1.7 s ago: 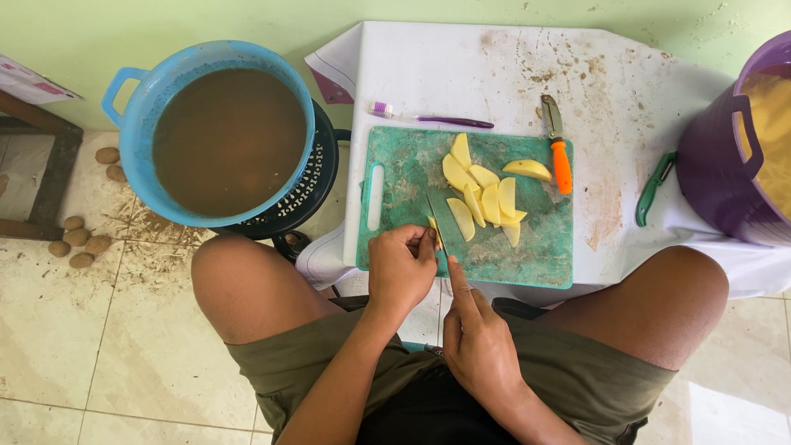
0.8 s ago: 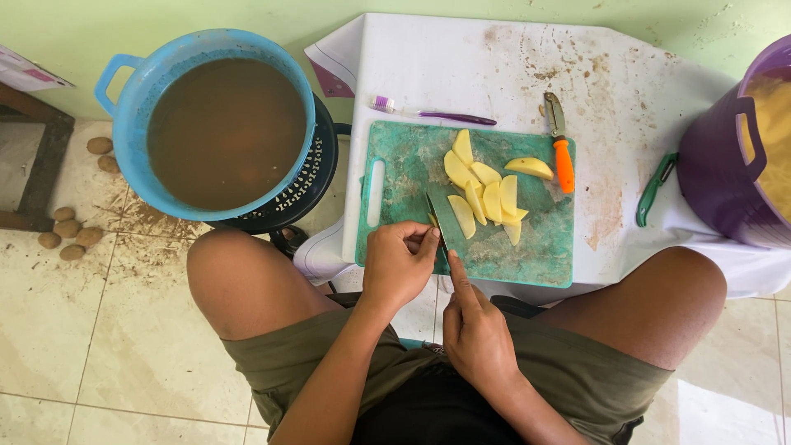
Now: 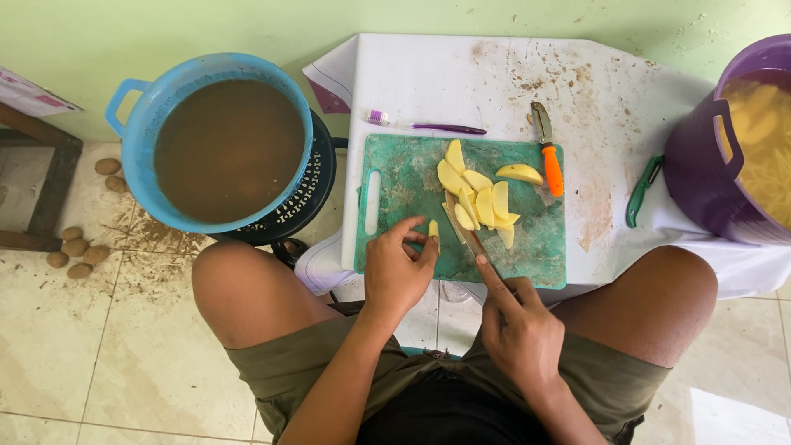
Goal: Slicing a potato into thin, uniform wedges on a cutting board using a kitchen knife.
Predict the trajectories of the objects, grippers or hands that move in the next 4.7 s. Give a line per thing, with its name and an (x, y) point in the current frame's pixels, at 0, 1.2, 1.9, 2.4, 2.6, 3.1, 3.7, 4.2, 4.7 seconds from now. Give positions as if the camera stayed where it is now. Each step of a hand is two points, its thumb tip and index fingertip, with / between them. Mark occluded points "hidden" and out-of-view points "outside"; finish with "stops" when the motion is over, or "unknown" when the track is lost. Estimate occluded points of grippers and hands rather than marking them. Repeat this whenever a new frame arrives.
black-handled kitchen knife: (475, 245) (486, 250) (566, 245) (485, 252) (437, 251) (468, 244) (436, 252) stops
peeled potato wedge: (520, 173) (520, 173) (528, 178) (393, 193) (380, 222) (418, 224) stops
left hand: (434, 239)/(427, 219) (475, 204)/(462, 173) (497, 184)/(522, 183) (397, 195)/(394, 182) (380, 228)/(380, 219) (424, 228)/(418, 226) (417, 232)/(412, 249) stops
right hand: (500, 295)/(482, 259) (509, 289)/(486, 256) (563, 283)/(573, 253) (498, 290)/(503, 268) (449, 282)/(451, 260) (478, 280)/(483, 251) (445, 313)/(445, 263) stops

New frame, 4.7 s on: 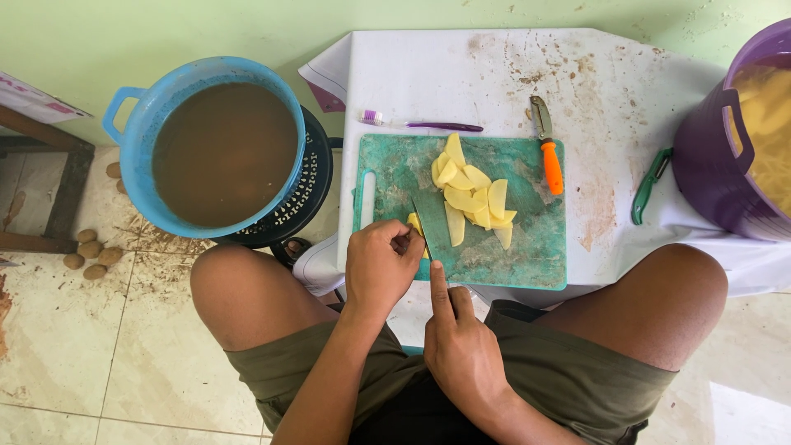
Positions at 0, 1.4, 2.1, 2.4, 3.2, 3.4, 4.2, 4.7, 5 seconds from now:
black-handled kitchen knife: (431, 256) (447, 271) (431, 263) (430, 263) (431, 258) (434, 264) (429, 260) stops
right hand: (442, 318)/(437, 267) (460, 336)/(458, 287) (442, 324)/(438, 274) (442, 325)/(436, 274) (445, 317)/(436, 268) (448, 327)/(443, 281) (441, 324)/(437, 271) stops

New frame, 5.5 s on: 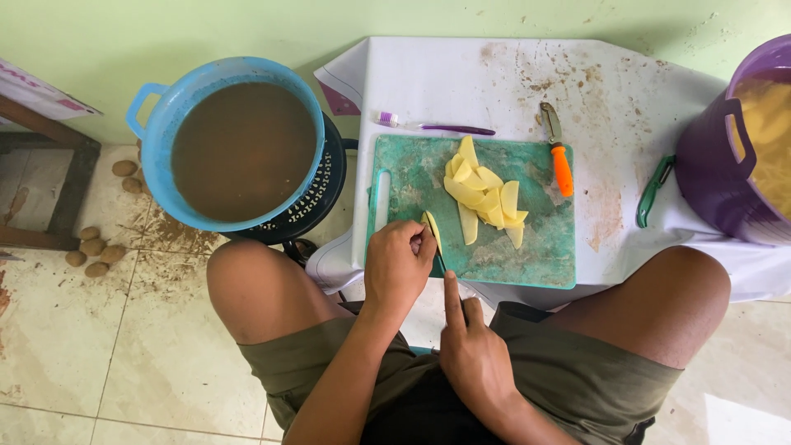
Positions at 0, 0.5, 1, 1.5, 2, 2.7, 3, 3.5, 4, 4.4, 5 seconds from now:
black-handled kitchen knife: (444, 267) (459, 258) (441, 257) (438, 256) (438, 253) (465, 255) (440, 260) (438, 258) (437, 255) (436, 255) (471, 259)
left hand: (426, 232)/(420, 249) (425, 229)/(420, 254) (425, 229)/(420, 253) (423, 230)/(417, 255) (425, 231)/(420, 251) (423, 231)/(417, 257) (425, 229)/(416, 255) (422, 231)/(414, 255) (420, 232)/(415, 257) (422, 238)/(421, 224) (421, 239)/(422, 218)
right hand: (458, 329)/(451, 278) (465, 320)/(465, 271) (452, 322)/(447, 269) (451, 319)/(445, 267) (449, 308)/(441, 261) (473, 316)/(471, 266) (450, 322)/(449, 270) (453, 322)/(445, 270) (452, 312)/(442, 264) (451, 313)/(443, 265) (484, 324)/(482, 275)

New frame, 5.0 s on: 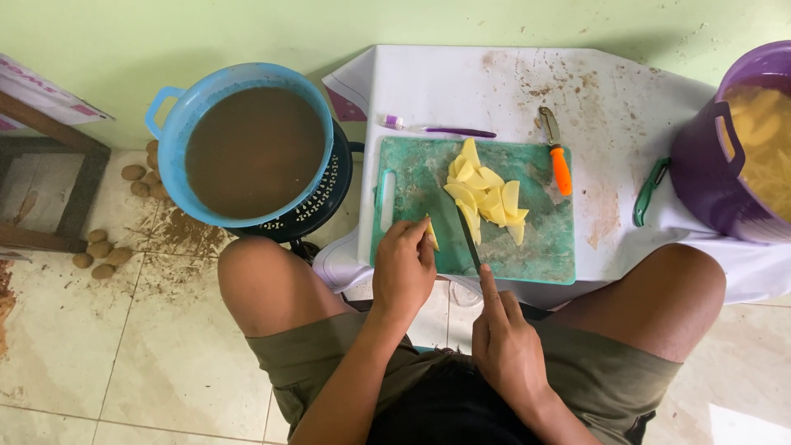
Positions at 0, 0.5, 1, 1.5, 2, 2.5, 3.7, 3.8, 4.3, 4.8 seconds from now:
black-handled kitchen knife: (475, 255) (486, 246) (505, 236) (517, 235) (466, 250) (455, 255) (450, 253) (449, 253) (447, 252) (480, 255)
left hand: (426, 235)/(426, 215) (456, 229)/(458, 210) (488, 229)/(492, 201) (414, 230)/(438, 219) (432, 239)/(430, 237) (438, 230)/(438, 252) (434, 233)/(437, 242) (430, 235)/(436, 240) (435, 231)/(436, 241) (424, 234)/(426, 222)
right hand: (487, 318)/(485, 269) (505, 296)/(491, 255) (525, 281)/(504, 245) (526, 282)/(527, 244) (476, 300)/(476, 258) (463, 301)/(463, 257) (460, 307)/(456, 260) (458, 307)/(456, 261) (455, 304)/(454, 257) (493, 306)/(489, 263)

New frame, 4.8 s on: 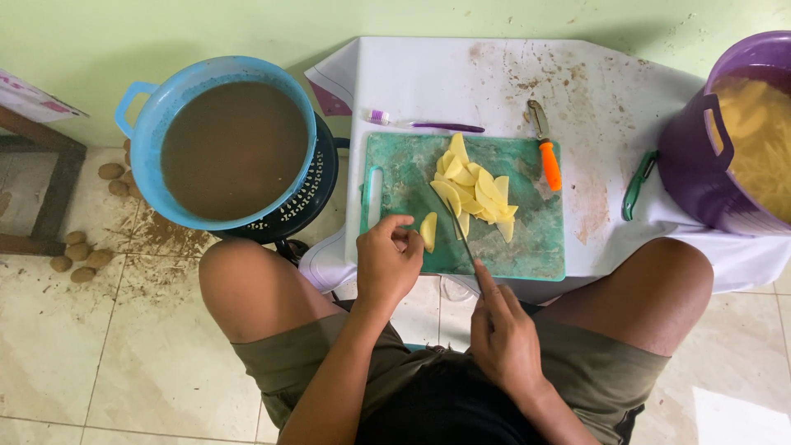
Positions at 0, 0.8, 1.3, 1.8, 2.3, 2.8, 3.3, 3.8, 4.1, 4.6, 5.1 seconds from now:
black-handled kitchen knife: (470, 253) (499, 248) (455, 257) (444, 249) (444, 255) stops
left hand: (413, 233)/(414, 221) (506, 244)/(492, 209) (421, 241)/(423, 229) (424, 235)/(426, 231) stops
right hand: (484, 305)/(479, 262) (517, 284)/(493, 257) (465, 304)/(464, 265) (457, 293)/(454, 256) (454, 300)/(452, 260) (455, 304)/(449, 263) (454, 306)/(449, 263) (455, 304)/(450, 261) (463, 314)/(455, 272) (461, 304)/(453, 264) (461, 307)/(451, 266)

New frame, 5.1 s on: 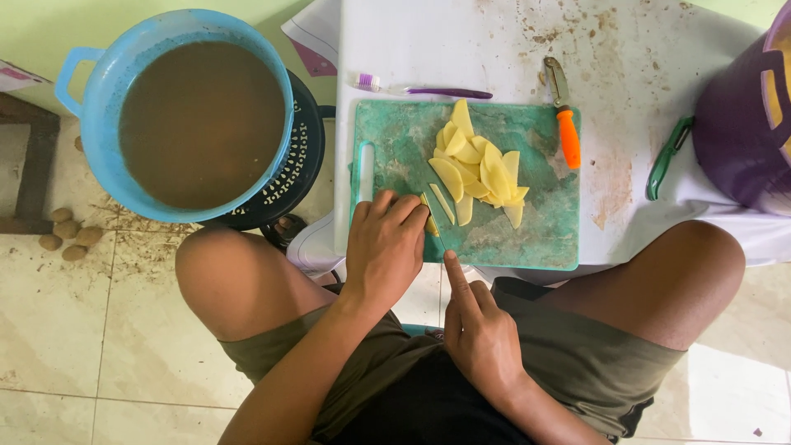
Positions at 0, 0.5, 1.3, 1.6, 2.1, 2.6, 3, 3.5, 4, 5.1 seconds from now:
right hand: (462, 300)/(452, 258) (456, 302)/(450, 258) (465, 312)/(460, 267) (469, 294)/(463, 251) (457, 299)/(450, 254) (451, 295)/(447, 247) (457, 314)/(453, 266) (468, 308)/(464, 260) (454, 304)/(449, 256) (458, 316)/(454, 269)

